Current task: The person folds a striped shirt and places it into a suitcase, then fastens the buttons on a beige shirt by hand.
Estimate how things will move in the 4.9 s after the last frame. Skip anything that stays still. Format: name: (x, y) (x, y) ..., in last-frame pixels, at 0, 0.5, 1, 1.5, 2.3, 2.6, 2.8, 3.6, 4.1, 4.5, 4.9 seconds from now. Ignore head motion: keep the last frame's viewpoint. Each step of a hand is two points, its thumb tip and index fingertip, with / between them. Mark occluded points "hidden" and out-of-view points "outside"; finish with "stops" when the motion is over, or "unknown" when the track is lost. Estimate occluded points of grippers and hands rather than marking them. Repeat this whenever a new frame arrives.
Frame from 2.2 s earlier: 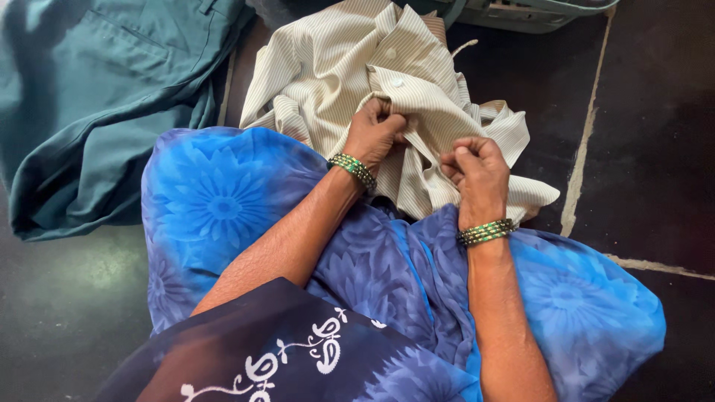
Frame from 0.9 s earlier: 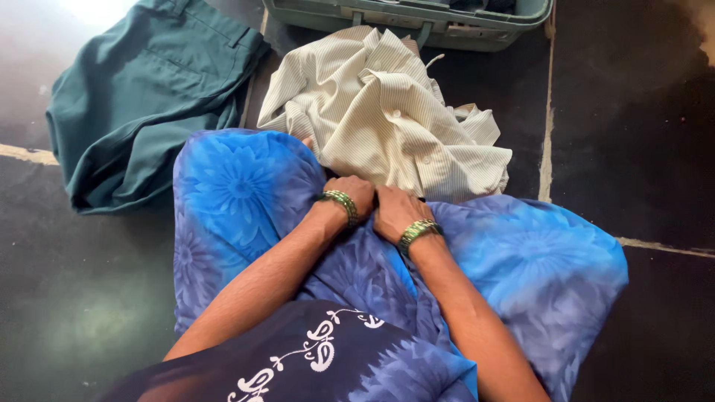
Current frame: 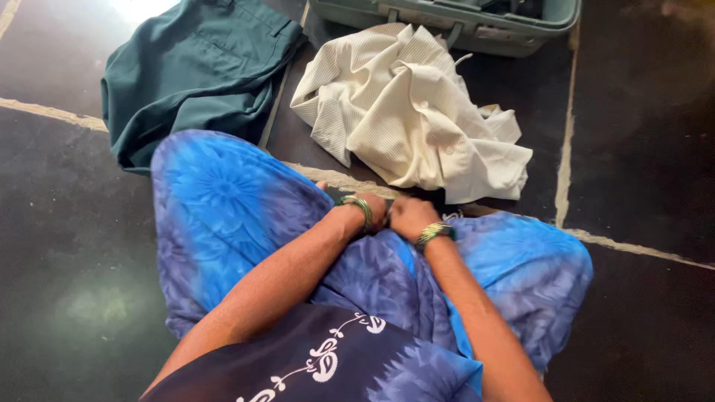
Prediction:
cream striped shirt: (408, 112) (413, 104) (458, 121) (452, 119) (332, 158) (333, 153) (341, 148) (356, 131) (354, 139) (372, 151) (381, 171)
left hand: (386, 217)/(382, 215) (352, 150)/(344, 125) (324, 126)/(293, 102) (261, 100)/(259, 101) (87, 186)/(97, 197) (176, 58)/(161, 59) (289, 46)/(281, 33) (305, 58)/(297, 46) (320, 193)/(348, 181) (302, 200)/(323, 165) (176, 80)/(194, 68)
right hand: (391, 212)/(392, 212) (436, 173)/(432, 160) (566, 183)/(578, 164) (442, 184)/(442, 185) (393, 216)/(402, 221) (424, 172)/(420, 166) (460, 148)/(470, 123) (483, 153)/(485, 142) (417, 122)/(419, 106) (513, 215)/(506, 190) (489, 354)/(476, 334)

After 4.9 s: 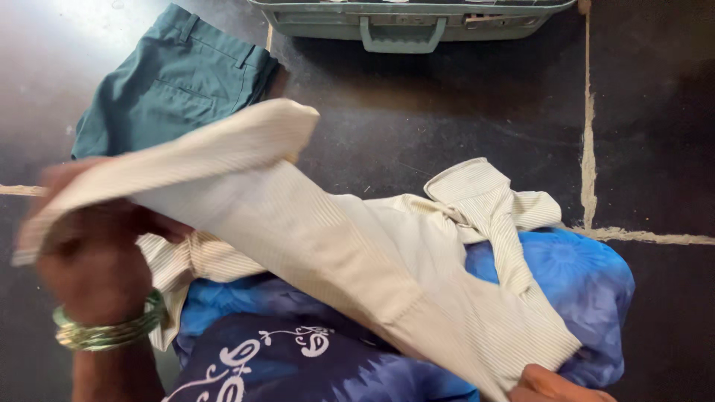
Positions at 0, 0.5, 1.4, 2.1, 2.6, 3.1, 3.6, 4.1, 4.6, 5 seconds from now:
cream striped shirt: (346, 246) (304, 209) (305, 97) (366, 136) (368, 125) (346, 123) (360, 123) (346, 116) (347, 208) (348, 203)
left hand: (110, 184)/(133, 163) (57, 212)/(91, 199) (95, 138)/(125, 123) (149, 151)/(152, 140) (180, 89)/(148, 70) (43, 102)/(38, 82) (83, 150)/(47, 112) (128, 86)/(114, 93) (114, 263)/(103, 258) (215, 120)/(189, 98)
right hand: (517, 400)/(501, 376) (485, 333)/(480, 305) (448, 182)/(460, 169) (487, 201)/(505, 171) (488, 190)/(506, 156) (612, 173)/(606, 182) (468, 212)/(464, 203) (579, 178)/(571, 183) (682, 310)/(684, 305) (520, 179)/(529, 152)

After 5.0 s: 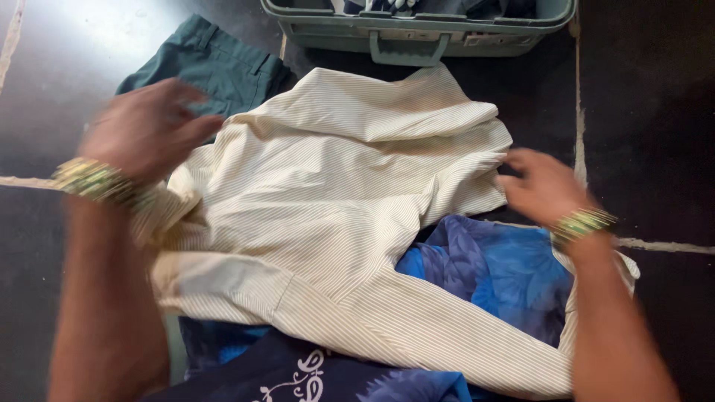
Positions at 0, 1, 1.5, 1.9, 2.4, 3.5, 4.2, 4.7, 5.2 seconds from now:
cream striped shirt: (341, 212) (350, 206) (352, 229) (351, 227) (344, 182) (362, 172) (373, 164) (379, 174) (379, 166)
left hand: (210, 133)/(185, 112) (281, 136)/(270, 134) (309, 144)/(308, 132) (302, 112)/(292, 108) outside (251, 57)/outside (252, 216)/(264, 162) (211, 241)/(215, 201) (157, 201)/(157, 185)
right hand: (507, 188)/(516, 161) (472, 150)/(490, 106) (452, 120)/(467, 65) (510, 119)/(509, 116) (579, 102)/(582, 102) (577, 108)/(570, 91) (522, 206)/(509, 185) (582, 241)/(574, 230) (638, 171)/(630, 167)

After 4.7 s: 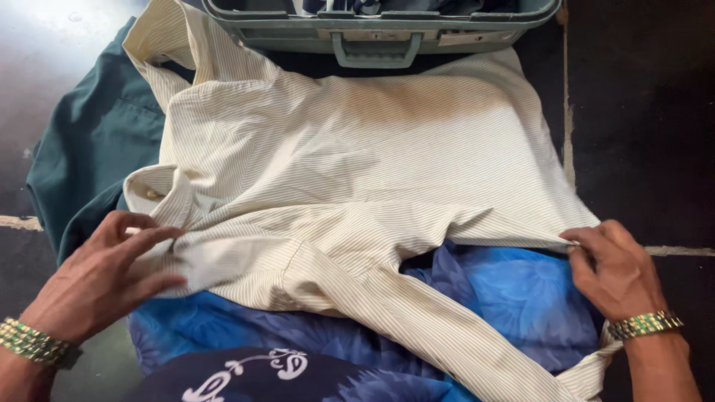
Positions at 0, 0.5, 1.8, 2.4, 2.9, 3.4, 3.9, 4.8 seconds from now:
cream striped shirt: (357, 190) (354, 184) (350, 218) (344, 210) (337, 213) (331, 229) (334, 230) (322, 229)
left hand: (174, 281)/(177, 235) (104, 248)/(103, 230) (103, 317)/(108, 279) (253, 142)/(250, 123) (226, 150)/(224, 143) (261, 181)/(256, 183) (237, 141)/(236, 135) outside/(44, 136)
right hand: (572, 253)/(564, 240) (628, 180)/(619, 175) (625, 236)/(603, 216) (478, 92)/(490, 71) (557, 135)/(559, 128) (539, 195)/(531, 196) (562, 178)/(561, 180) (582, 235)/(578, 216)

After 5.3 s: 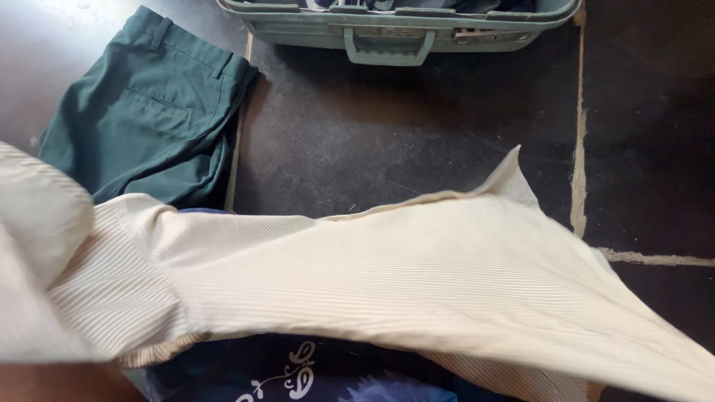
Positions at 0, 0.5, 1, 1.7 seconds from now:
cream striped shirt: (346, 274) (324, 234) (346, 172) (350, 168)
left hand: (3, 143)/(31, 131) (24, 56)/(46, 49) (98, 7)/(94, 3) (384, 228)/(382, 206)

